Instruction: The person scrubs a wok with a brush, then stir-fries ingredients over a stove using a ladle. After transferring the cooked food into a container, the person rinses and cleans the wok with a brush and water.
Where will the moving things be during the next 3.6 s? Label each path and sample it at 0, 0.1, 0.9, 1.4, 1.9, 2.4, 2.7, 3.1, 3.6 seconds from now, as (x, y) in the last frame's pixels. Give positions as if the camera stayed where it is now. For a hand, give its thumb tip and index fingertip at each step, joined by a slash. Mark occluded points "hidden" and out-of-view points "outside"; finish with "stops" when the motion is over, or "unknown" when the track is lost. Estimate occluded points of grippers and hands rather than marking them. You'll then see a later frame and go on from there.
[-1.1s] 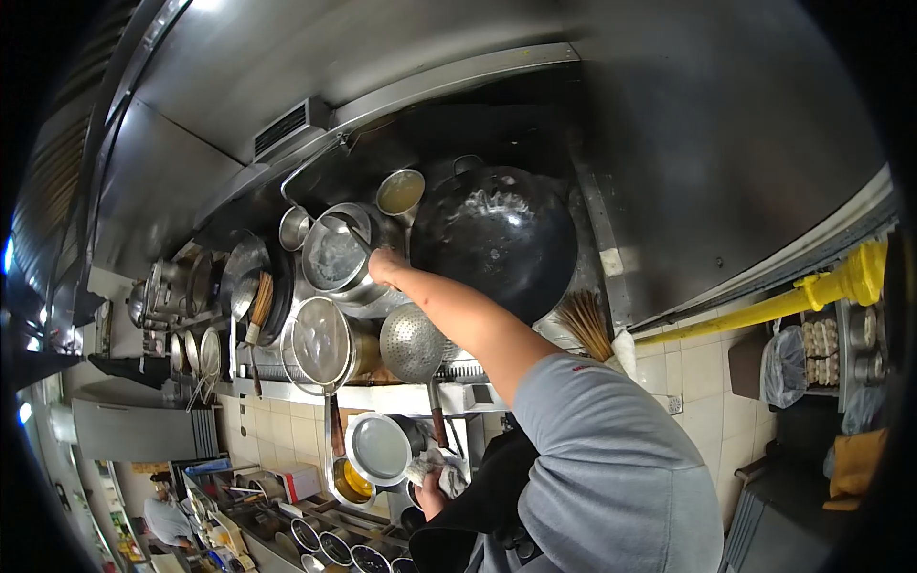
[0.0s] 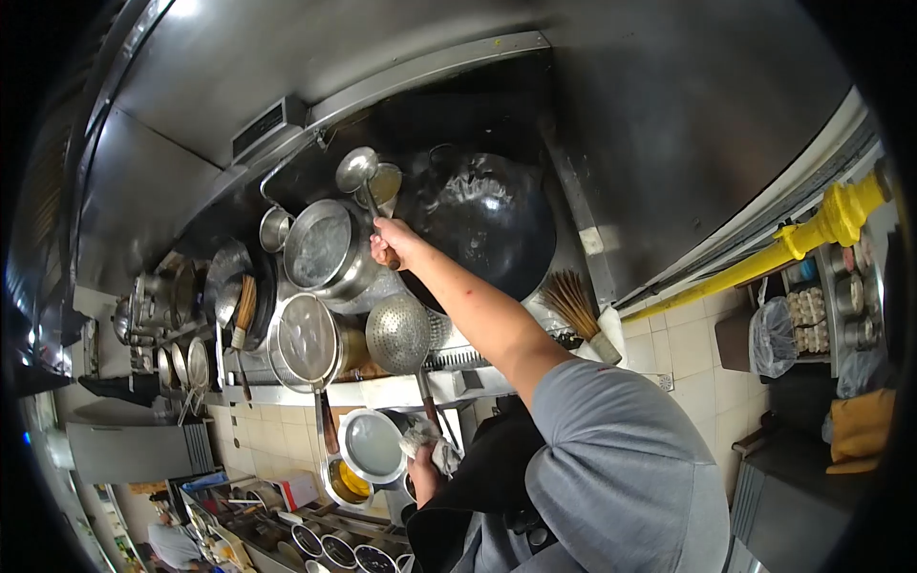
long-handled steel ladle: (368, 193) (370, 204) (395, 319) (292, 188) (401, 321) (401, 340) stops
crumpled grey-white cloth: (427, 444) (425, 448) (400, 425) (403, 457) (404, 452) (480, 346) (485, 318) (477, 332) (504, 413)
large black wok: (477, 232) (477, 232) (477, 232) (477, 232) (477, 232) (477, 232) (474, 238) (477, 246) (494, 313)
bamboo wok brush: (579, 314) (579, 314) (579, 314) (579, 314) (579, 314) (574, 311) (571, 338) (582, 335) (592, 334)
white folded towel: (610, 329) (610, 329) (610, 329) (610, 329) (610, 329) (610, 329) (610, 329) (606, 364) (596, 342)
swivel faucet spout: (282, 165) (282, 165) (282, 165) (298, 140) (284, 146) (284, 146) (284, 146) (284, 146) hidden
left hand: (434, 448)/(426, 437) (427, 447)/(423, 437) (400, 426)/(403, 414) (404, 456)/(407, 447) (404, 451)/(406, 438) (475, 330)/(489, 329) (479, 306)/(486, 302) (472, 321)/(477, 318) (503, 407)/(506, 403)
right hand: (374, 217)/(375, 235) (378, 243)/(383, 267) (424, 374)/(428, 366) (293, 243)/(305, 235) (431, 377)/(437, 375) (586, 356)/(600, 338) (601, 365)/(606, 344) (606, 342)/(608, 343) (602, 365)/(611, 331)

